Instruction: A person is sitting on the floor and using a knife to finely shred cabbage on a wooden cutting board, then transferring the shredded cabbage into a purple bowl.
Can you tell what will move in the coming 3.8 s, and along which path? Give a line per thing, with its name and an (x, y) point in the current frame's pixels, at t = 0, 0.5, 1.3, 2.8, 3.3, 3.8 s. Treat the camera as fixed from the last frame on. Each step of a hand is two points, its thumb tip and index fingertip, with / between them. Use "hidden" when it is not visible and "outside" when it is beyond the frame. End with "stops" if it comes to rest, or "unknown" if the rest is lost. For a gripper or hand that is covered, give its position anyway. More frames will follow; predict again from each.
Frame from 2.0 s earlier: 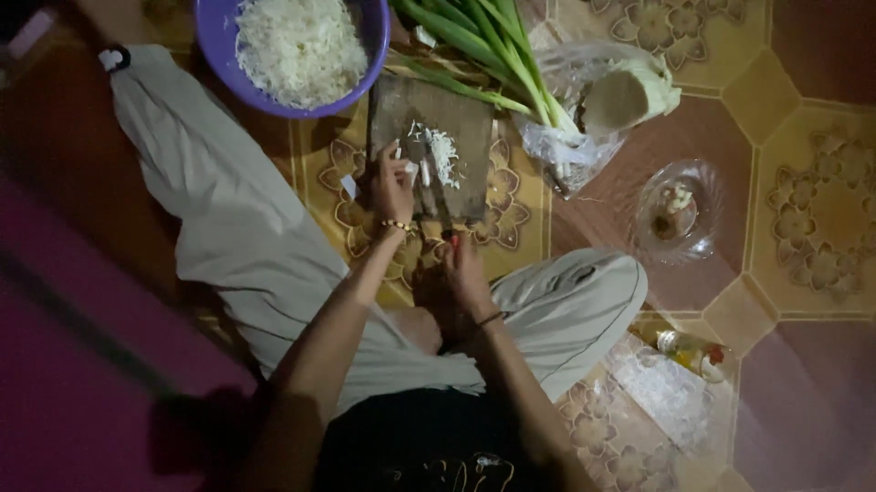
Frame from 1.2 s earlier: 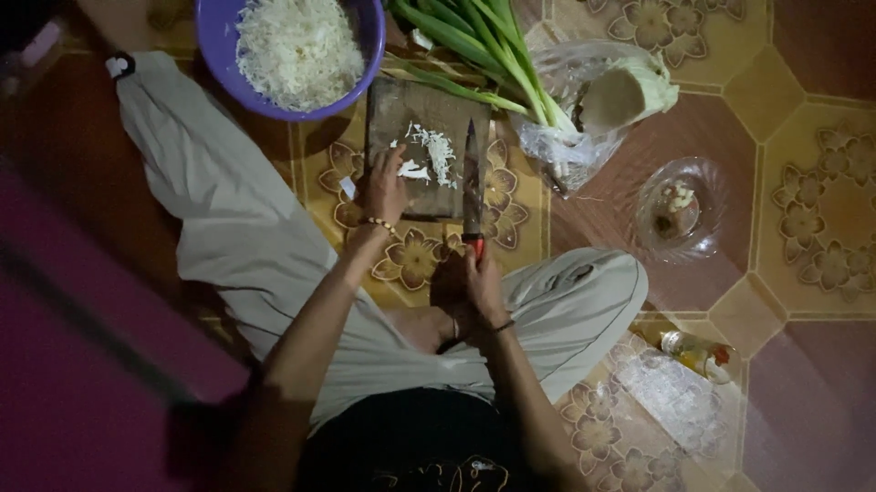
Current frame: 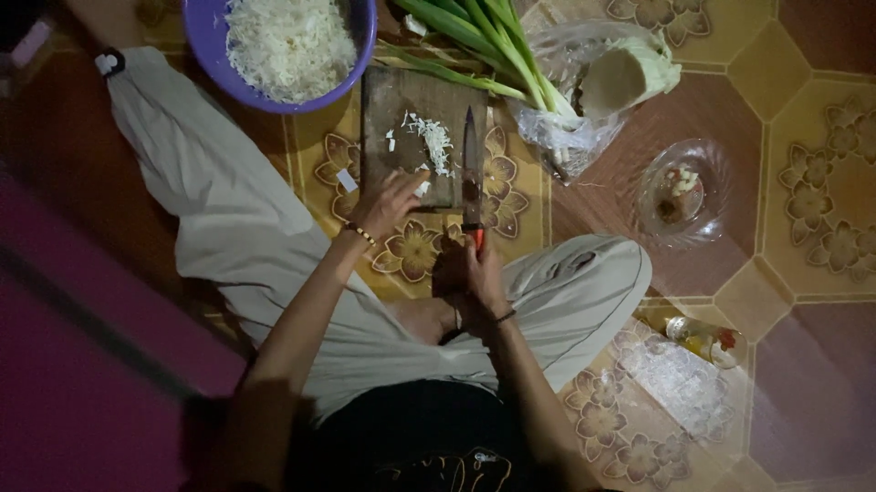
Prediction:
red-handled kitchen knife: (471, 182) (436, 196) (428, 199) (427, 201) (418, 187) (426, 201)
small bunch of white cabbage pieces: (420, 189) (406, 159) (402, 162) (408, 168) stops
left hand: (423, 200)/(432, 175) (407, 163)/(395, 135) (399, 168)/(386, 130) (398, 173)/(407, 139) (395, 172)/(396, 135) (393, 173)/(407, 136)
right hand: (468, 243)/(481, 224) (446, 246)/(453, 225) (441, 253)/(448, 237) (436, 253)/(439, 242) (431, 235)/(442, 210) (445, 256)/(448, 230)

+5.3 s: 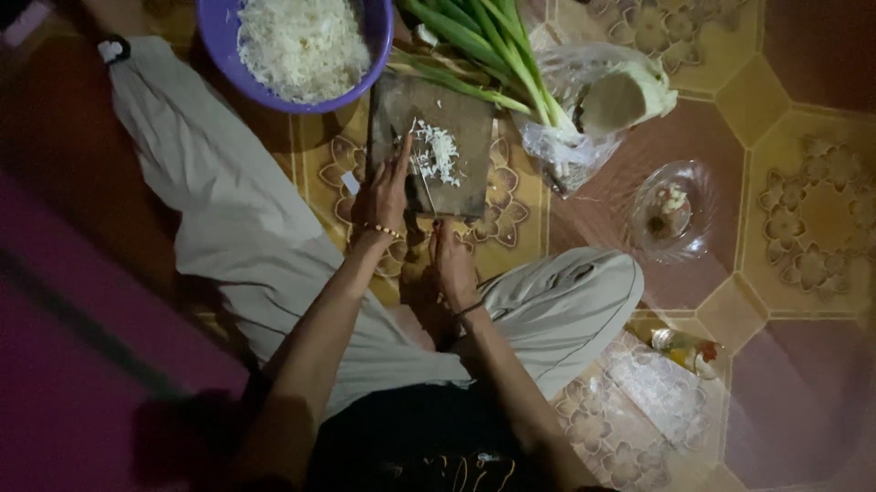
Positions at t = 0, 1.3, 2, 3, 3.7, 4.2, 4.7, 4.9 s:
left hand: (401, 169)/(411, 137) (396, 169)/(404, 133) (394, 169)/(401, 133) (395, 173)/(397, 133) (397, 171)/(393, 130) (408, 166)/(390, 129) (392, 169)/(392, 127) (396, 169)/(398, 127)
right hand: (439, 243)/(448, 217) (435, 250)/(438, 246) (440, 252)/(447, 227) (451, 252)/(448, 223) (443, 246)/(443, 213) (431, 232)/(439, 203) (435, 248)/(441, 219) (432, 234)/(438, 215)

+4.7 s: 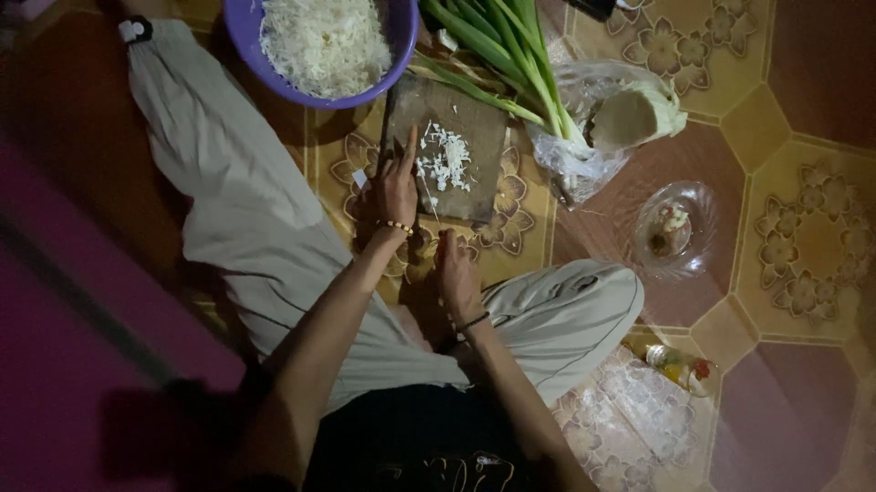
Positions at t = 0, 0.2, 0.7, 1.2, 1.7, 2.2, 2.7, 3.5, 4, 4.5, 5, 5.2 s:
left hand: (407, 171)/(413, 129) (411, 171)/(418, 129) (409, 170)/(416, 127) (414, 178)/(415, 137) (411, 173)/(409, 130) (410, 173)/(401, 127) (410, 169)/(408, 134) (411, 173)/(390, 123) (413, 175)/(409, 143) (413, 175)/(410, 141) (410, 172)/(403, 132) (411, 175)/(404, 139)

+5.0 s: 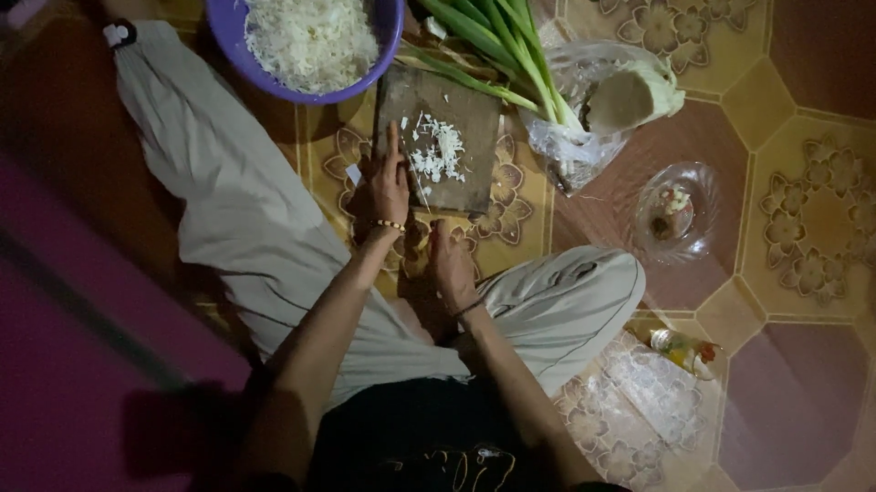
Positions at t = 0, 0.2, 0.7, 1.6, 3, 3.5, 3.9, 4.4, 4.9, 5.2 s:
red-handled kitchen knife: (424, 197) (422, 194) (425, 196) (417, 188) (414, 188) (464, 163) (484, 158) (469, 157) (447, 172) (472, 159)
left hand: (403, 164)/(393, 123) (404, 167)/(395, 131) (409, 168)/(408, 137) (403, 167)/(401, 129) (398, 162)/(389, 125) (404, 162)/(402, 129) (395, 134)/(410, 100) (390, 146)/(398, 115) (395, 198)/(394, 167) (387, 171)/(392, 140)
right hand: (438, 239)/(458, 215) (433, 239)/(443, 218) (448, 249)/(447, 218) (436, 244)/(432, 217) (434, 235)/(434, 202) (470, 217)/(477, 204) (497, 206)/(494, 201) (484, 205)/(493, 191) (471, 208)/(481, 199) (488, 200)/(490, 182)

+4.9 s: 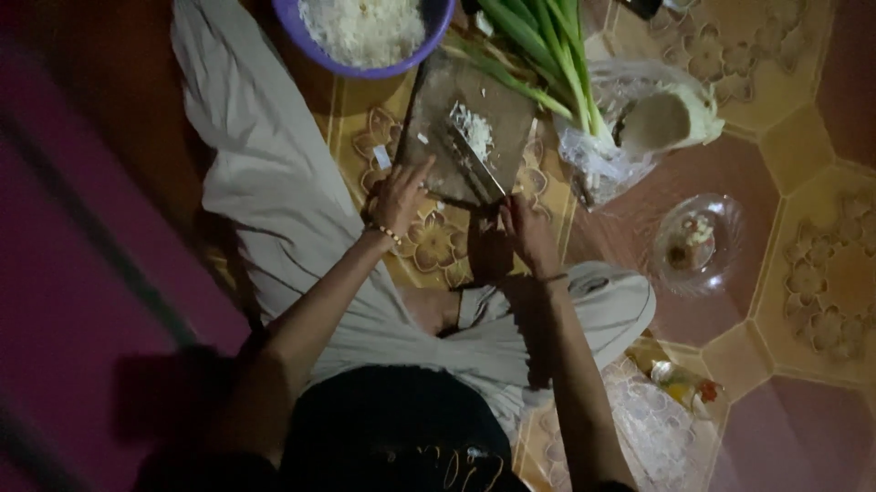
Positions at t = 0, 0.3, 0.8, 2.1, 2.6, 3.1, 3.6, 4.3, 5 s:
red-handled kitchen knife: (483, 172) (510, 164) (519, 156) stops
left hand: (427, 190)/(432, 159) (424, 162)/(435, 132) (451, 148)/(450, 129) (450, 150)/(464, 134) (452, 224)/(464, 205) (455, 128)/(465, 116) (441, 132)/(476, 120) (446, 131)/(471, 122) (454, 135)/(468, 118)
right hand: (501, 211)/(512, 204) (520, 206)/(524, 189) (524, 209)/(524, 206) (521, 207)/(524, 200) (523, 206)/(526, 205) (525, 206)/(529, 198) (522, 209)/(527, 199) (521, 206)/(528, 199) (519, 209)/(524, 206)

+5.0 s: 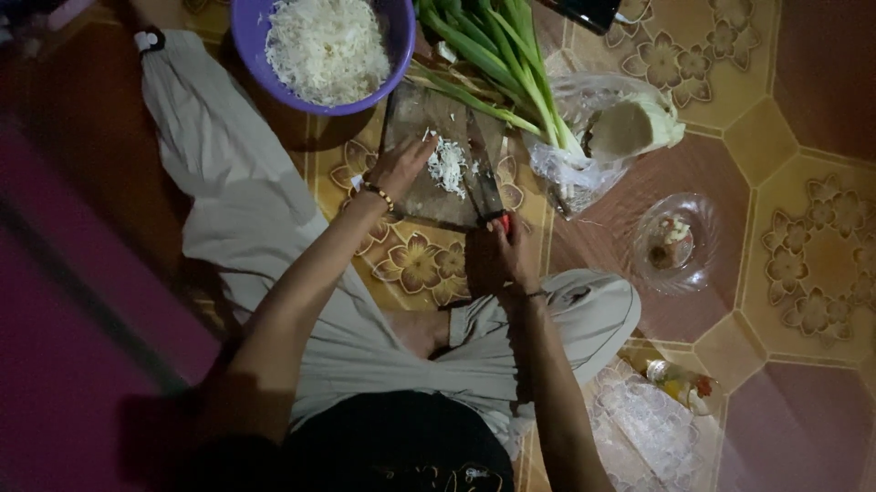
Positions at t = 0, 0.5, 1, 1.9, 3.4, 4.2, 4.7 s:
red-handled kitchen knife: (486, 174) (487, 174) (488, 172) (487, 169) (488, 175) (450, 187) (438, 194)
small bunch of white cabbage pieces: (427, 142) (421, 165) (417, 175) (412, 169) (420, 173) stops
left hand: (426, 157)/(437, 140) (407, 172)/(426, 153) (418, 176)/(424, 164) (407, 176)/(416, 149) (423, 170)/(423, 148) (413, 174)/(417, 158) (419, 178)/(417, 146)
right hand: (494, 221)/(499, 218) (496, 220)/(502, 225) (495, 222)/(502, 221) (493, 218)/(502, 219) (494, 223)/(501, 224) (459, 239)/(466, 233) (446, 241)/(454, 227)

